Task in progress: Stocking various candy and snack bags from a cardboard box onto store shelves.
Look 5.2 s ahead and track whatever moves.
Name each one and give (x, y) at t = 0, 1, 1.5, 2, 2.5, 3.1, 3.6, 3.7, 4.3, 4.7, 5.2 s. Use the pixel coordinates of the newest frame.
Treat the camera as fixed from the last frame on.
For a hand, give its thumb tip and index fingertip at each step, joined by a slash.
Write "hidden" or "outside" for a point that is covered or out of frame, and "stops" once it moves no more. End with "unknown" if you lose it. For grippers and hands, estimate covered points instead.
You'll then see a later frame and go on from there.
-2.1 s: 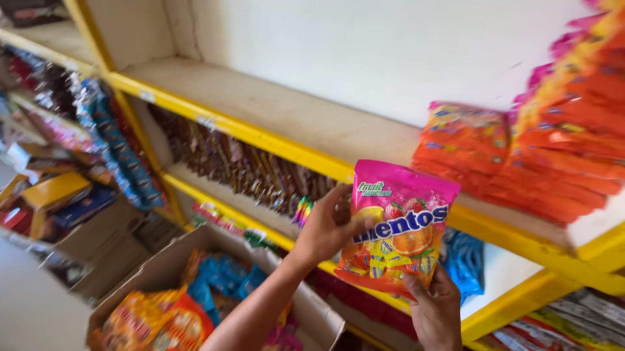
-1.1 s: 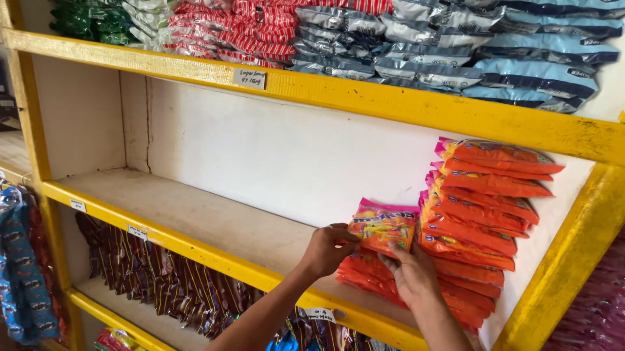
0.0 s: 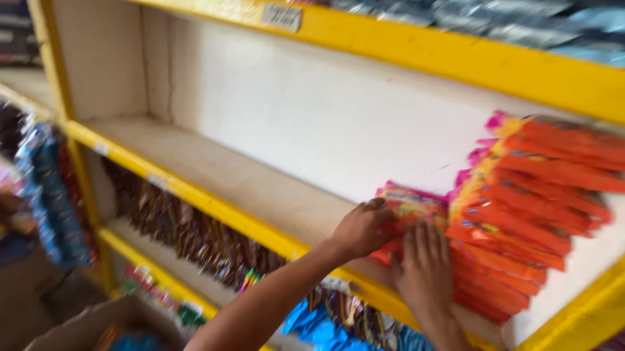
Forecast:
pink and orange Mentos bag: (414, 208) hidden hidden hidden hidden hidden hidden hidden (402, 219) stops
pink and orange Mentos bag: hidden outside outside outside outside outside outside outside outside (335, 339) (400, 226)
left hand: (394, 236)/(395, 217) outside outside outside outside outside outside outside outside outside/(285, 339) (353, 238)/(346, 220)
right hand: (392, 254)/(411, 224) outside outside outside outside outside outside outside outside outside/(351, 345) (423, 241)/(426, 223)

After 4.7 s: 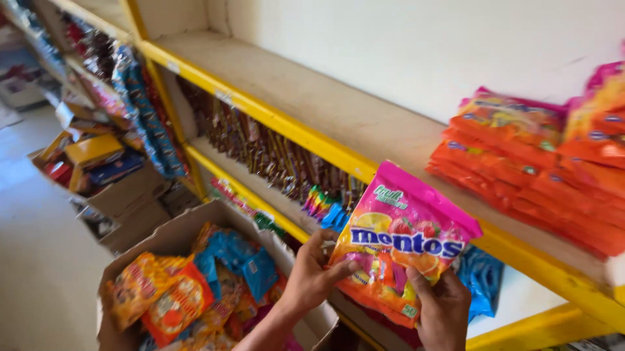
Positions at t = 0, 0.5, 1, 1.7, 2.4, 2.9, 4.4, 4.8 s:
pink and orange Mentos bag: (402, 245) (501, 125) (517, 98) (515, 101) (508, 117) hidden hidden hidden
pink and orange Mentos bag: (277, 339) (277, 339) (277, 339) (277, 339) (277, 339) (277, 339) (283, 315) (255, 294)
left hand: (357, 261)/(350, 241) (431, 142)/(423, 123) (467, 97)/(464, 85) (534, 109)/(528, 95) (552, 111)/(547, 99) (298, 202)/(297, 196) (270, 318)/(266, 313) (245, 274)/(247, 286)
right hand: (414, 270)/(418, 252) (528, 144)/(536, 122) (511, 124)/(540, 97) (482, 162)/(513, 128) (481, 186)/(498, 168) (333, 271)/(333, 264) (286, 323)/(286, 326) (259, 307)/(263, 298)

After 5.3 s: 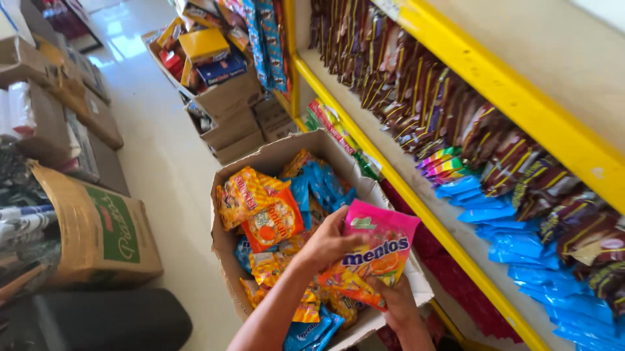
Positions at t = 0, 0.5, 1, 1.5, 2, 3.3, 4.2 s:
pink and orange Mentos bag: (369, 253) (416, 269) (504, 298) outside hidden outside hidden
left hand: (372, 237)/(369, 218) (400, 240)/(403, 231) (465, 226)/(466, 226) outside outside outside (530, 181)/(536, 165)
right hand: (370, 279)/(373, 261) (397, 302)/(398, 277) (456, 315)/(460, 295) (613, 326)/outside outside outside (611, 287)/outside

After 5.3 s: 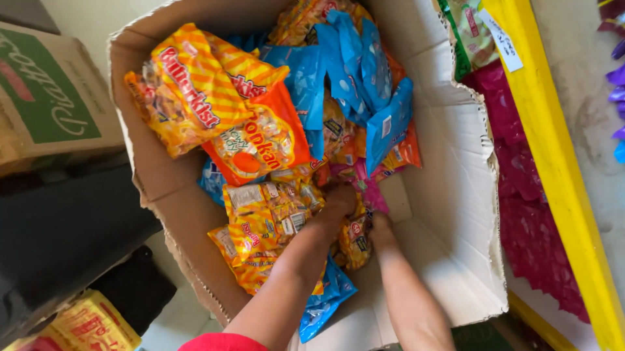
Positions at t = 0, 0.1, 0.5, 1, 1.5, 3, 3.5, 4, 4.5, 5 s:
pink and orange Mentos bag: (365, 195) (367, 195) (371, 196) (389, 227) (476, 346) hidden hidden hidden hidden hidden
left hand: (353, 200)/(350, 197) (353, 199)/(351, 196) (357, 195)/(351, 184) (362, 213)/(370, 195) (479, 314)/(469, 299) unknown
right hand: (372, 198)/(367, 198) (370, 200)/(363, 200) (368, 206)/(360, 203) (413, 223)/(417, 220) (438, 328)/(439, 300) outside unknown

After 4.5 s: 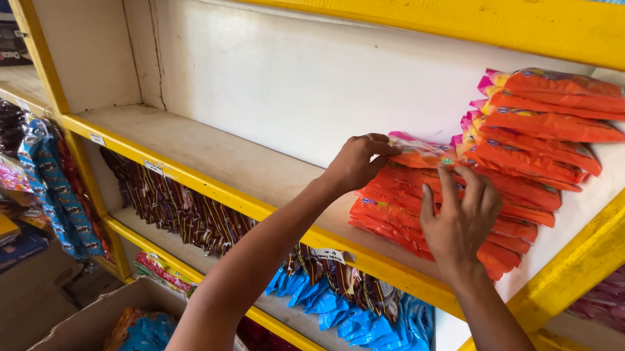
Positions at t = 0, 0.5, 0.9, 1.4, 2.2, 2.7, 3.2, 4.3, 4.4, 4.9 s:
pink and orange Mentos bag: (422, 152) (423, 151) (424, 155) (430, 164) hidden hidden hidden hidden hidden hidden
left hand: (388, 157)/(401, 148) (422, 169)/(403, 151) (399, 210)/(437, 152) (398, 203)/(438, 154) (389, 219)/(399, 167) outside outside outside outside outside
right hand: (427, 187)/(443, 168) (439, 177)/(440, 175) (422, 198)/(438, 171) (374, 242)/(355, 225) (376, 256)/(365, 242) outside outside outside outside outside

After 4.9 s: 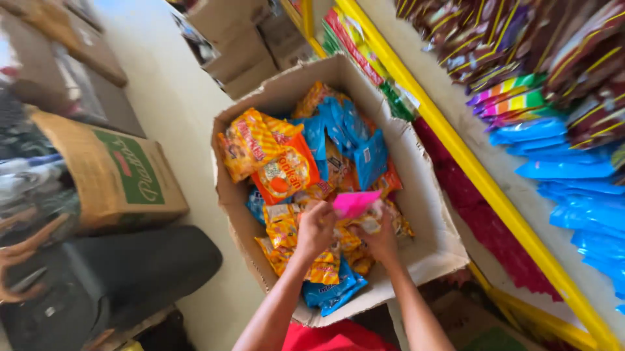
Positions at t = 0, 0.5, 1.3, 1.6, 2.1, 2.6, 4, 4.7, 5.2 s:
pink and orange Mentos bag: (353, 211) (359, 234) (367, 257) (355, 266) (357, 267) (390, 287) (462, 307) hidden hidden
left hand: (334, 216)/(335, 213) (344, 271)/(348, 255) (340, 314)/(340, 288) (325, 329)/(332, 301) (326, 279)/(336, 275) (355, 300)/(364, 284) (462, 303)/(465, 288) unknown
right hand: (355, 229)/(381, 202) (380, 250)/(380, 221) (376, 293)/(374, 266) (366, 314)/(363, 285) (361, 322)/(360, 294) (390, 330)/(387, 303) outside/(481, 336) unknown

